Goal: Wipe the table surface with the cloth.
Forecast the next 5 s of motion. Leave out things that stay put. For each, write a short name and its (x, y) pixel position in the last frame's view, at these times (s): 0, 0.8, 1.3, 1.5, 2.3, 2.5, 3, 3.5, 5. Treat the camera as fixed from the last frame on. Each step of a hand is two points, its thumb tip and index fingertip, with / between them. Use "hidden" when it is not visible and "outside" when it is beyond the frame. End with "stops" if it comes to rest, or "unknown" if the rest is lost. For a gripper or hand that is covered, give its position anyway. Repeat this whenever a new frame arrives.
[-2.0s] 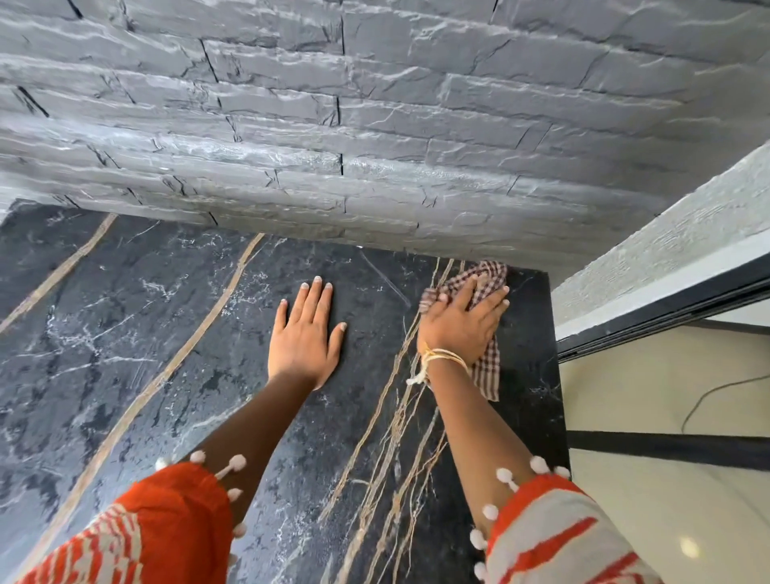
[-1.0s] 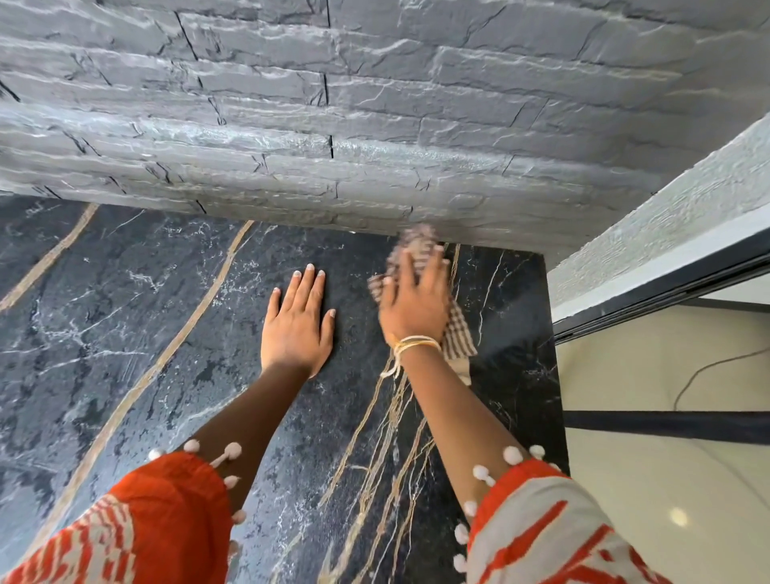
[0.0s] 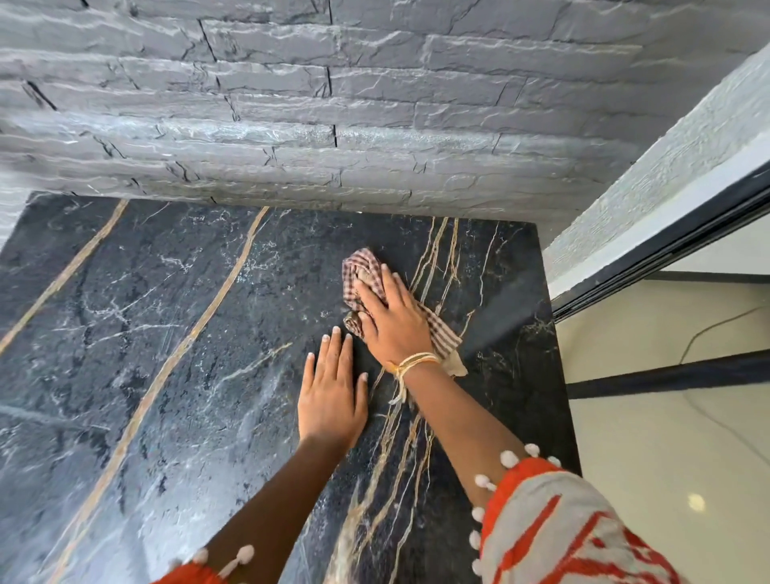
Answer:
checkered cloth: (379, 295) (396, 336) (546, 397) (460, 384) (473, 424) (388, 441) (559, 508) (441, 523) (405, 541)
left hand: (361, 373)/(342, 336) (367, 399)/(350, 357) (374, 454)/(354, 406) (372, 488)/(352, 439) (374, 499)/(350, 448) (371, 500)/(350, 451) (385, 546)/(370, 484) (362, 580)/(347, 516) outside/(334, 526)
right hand: (373, 316)/(369, 287) (384, 354)/(382, 325) (522, 404)/(543, 377) (440, 397)/(450, 363) (446, 430)/(464, 395) (380, 465)/(370, 428) (520, 515)/(549, 483) (436, 551)/(432, 502) (391, 582)/(393, 529)

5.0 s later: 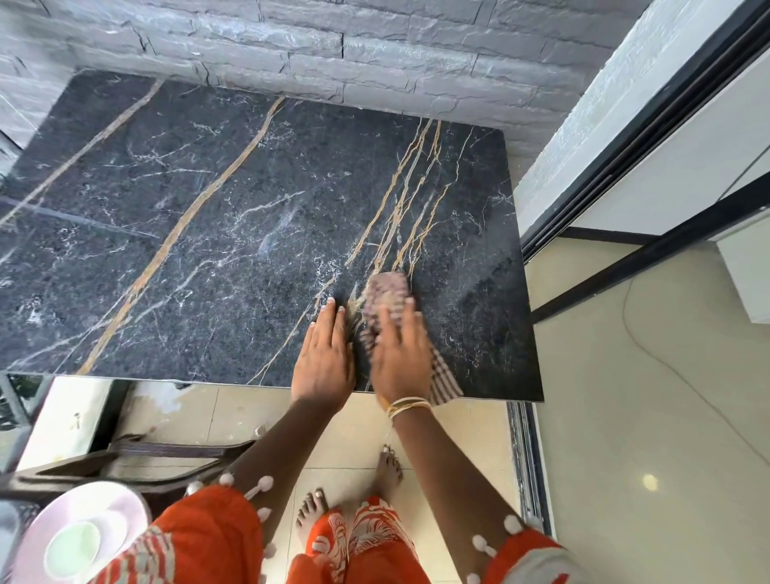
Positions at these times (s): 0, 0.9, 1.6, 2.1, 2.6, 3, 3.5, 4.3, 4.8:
checkered cloth: (392, 319) (374, 268) (470, 198) (436, 139) (450, 157) (426, 327) (442, 134) (431, 343) (397, 417)
left hand: (347, 343)/(337, 307) (344, 267)/(330, 231) (380, 194)/(364, 165) (378, 191)/(363, 165) (375, 192)/(362, 166) (372, 193)/(361, 168) (371, 199)/(361, 173) (396, 282)/(396, 274) (372, 420)/(379, 380)
right hand: (381, 345)/(383, 314) (369, 284)/(363, 250) (443, 203)/(456, 177) (434, 147)/(431, 124) (455, 177)/(444, 157) (445, 320)/(420, 322) (459, 144)/(444, 127) (436, 350)/(414, 329) (421, 441)/(395, 414)

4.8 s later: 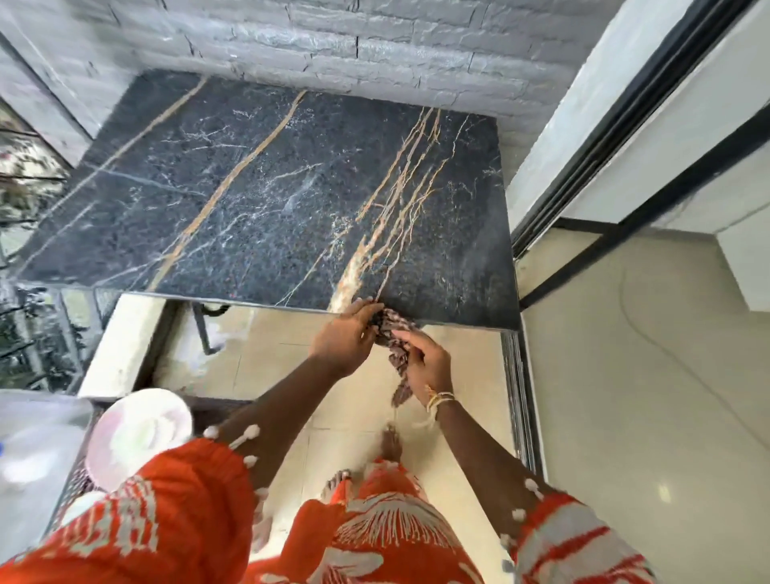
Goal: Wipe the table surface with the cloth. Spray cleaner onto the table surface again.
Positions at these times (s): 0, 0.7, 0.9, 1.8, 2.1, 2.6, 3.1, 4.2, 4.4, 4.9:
checkered cloth: (395, 343) (309, 440) (255, 452) (20, 530) (19, 534) outside outside hidden hidden hidden
white spray bottle with blue nozzle: hidden outside outside outside outside outside (224, 228) (172, 73) (161, 65) (208, 86)
left hand: (373, 333)/(379, 306) (305, 431)/(327, 444) (247, 445)/(257, 441) outside outside/(2, 536) (20, 387)/(31, 390) (245, 256)/(246, 265) (205, 177)/(173, 135) (206, 183)/(171, 136) (205, 184)/(170, 136)
right hand: (413, 356)/(392, 334) (309, 423)/(278, 426) (256, 440)/(249, 439) outside outside (36, 313)/(57, 321) (232, 198)/(244, 211) (177, 47)/(174, 67) (165, 47)/(163, 65) (219, 68)/(217, 83)

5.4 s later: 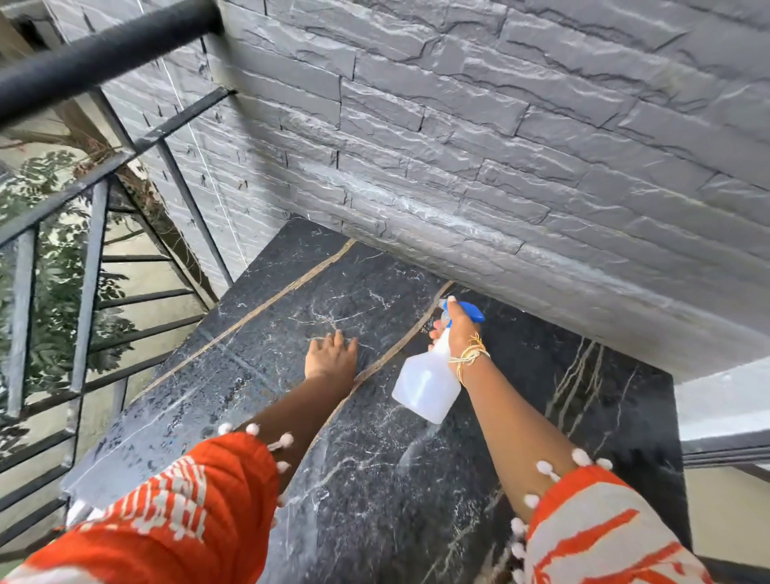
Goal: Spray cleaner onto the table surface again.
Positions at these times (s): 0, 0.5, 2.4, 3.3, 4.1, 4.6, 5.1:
white spray bottle with blue nozzle: (433, 373) (480, 408) (324, 443) (466, 534) (367, 573) (261, 559) (251, 578)
left hand: (350, 373)/(353, 332) (376, 446)/(376, 362) (281, 467)/(233, 398) (361, 571)/(340, 463) outside/(230, 510) outside/(157, 504) outside/(152, 518)
right hand: (449, 301)/(437, 310) (514, 340)/(497, 350) (290, 372)/(286, 390) (477, 457)/(467, 471) (358, 484)/(352, 514) (207, 488)/(206, 506) (211, 500)/(204, 512)

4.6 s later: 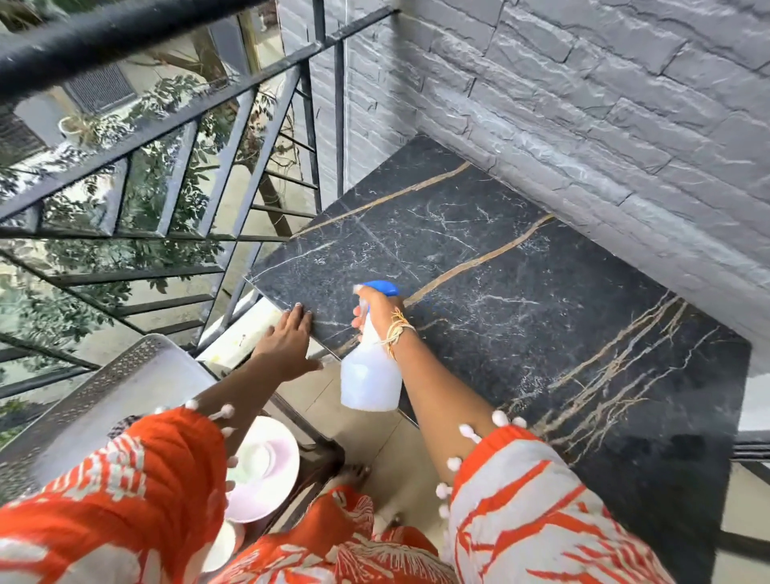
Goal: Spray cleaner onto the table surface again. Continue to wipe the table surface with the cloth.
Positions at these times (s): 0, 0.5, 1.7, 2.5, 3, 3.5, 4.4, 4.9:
checkered cloth: (123, 426) (123, 426) (123, 426) (146, 442) (142, 457) (117, 525) (391, 386) (447, 273)
white spray bottle with blue nozzle: (371, 362) (359, 376) (368, 478) (177, 411) (179, 419) (182, 410) (182, 410) hidden
left hand: (325, 364)/(306, 305) (320, 370)/(303, 312) (300, 450)/(280, 397) (165, 462)/(146, 446) (96, 460)/(113, 454) (64, 573)/(102, 575) (385, 339)/(391, 364) (418, 225)/(407, 230)
right hand: (353, 291)/(354, 300) (351, 304)/(348, 308) (366, 394)/(356, 419) (129, 400)/(151, 394) (152, 424)/(192, 400) (107, 475)/(104, 484) (417, 381)/(412, 355) (522, 254)/(521, 240)

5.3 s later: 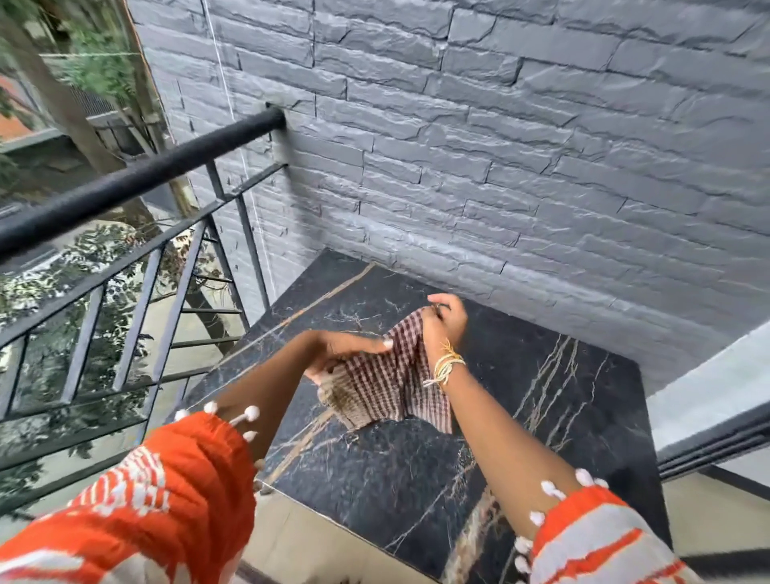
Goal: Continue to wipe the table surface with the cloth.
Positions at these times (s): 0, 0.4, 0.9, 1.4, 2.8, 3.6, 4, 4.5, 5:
checkered cloth: (387, 376) (418, 364) (435, 348) (389, 346) (366, 275) (433, 311) (401, 298) (507, 344) (401, 310)
left hand: (393, 348)/(376, 373) (410, 358)/(402, 361) (412, 322)/(411, 334) (387, 310)/(381, 317) (310, 284)/(296, 274) (318, 286)/(311, 278) (367, 329)/(356, 306) (404, 363)/(397, 324) (382, 362)/(361, 325)
right hand: (427, 315)/(427, 302) (456, 318)/(450, 304) (446, 310)/(451, 284) (385, 344)/(391, 324) (367, 273)/(374, 265) (436, 309)/(443, 307) (384, 309)/(383, 301) (510, 345)/(518, 339) (381, 319)/(383, 308)

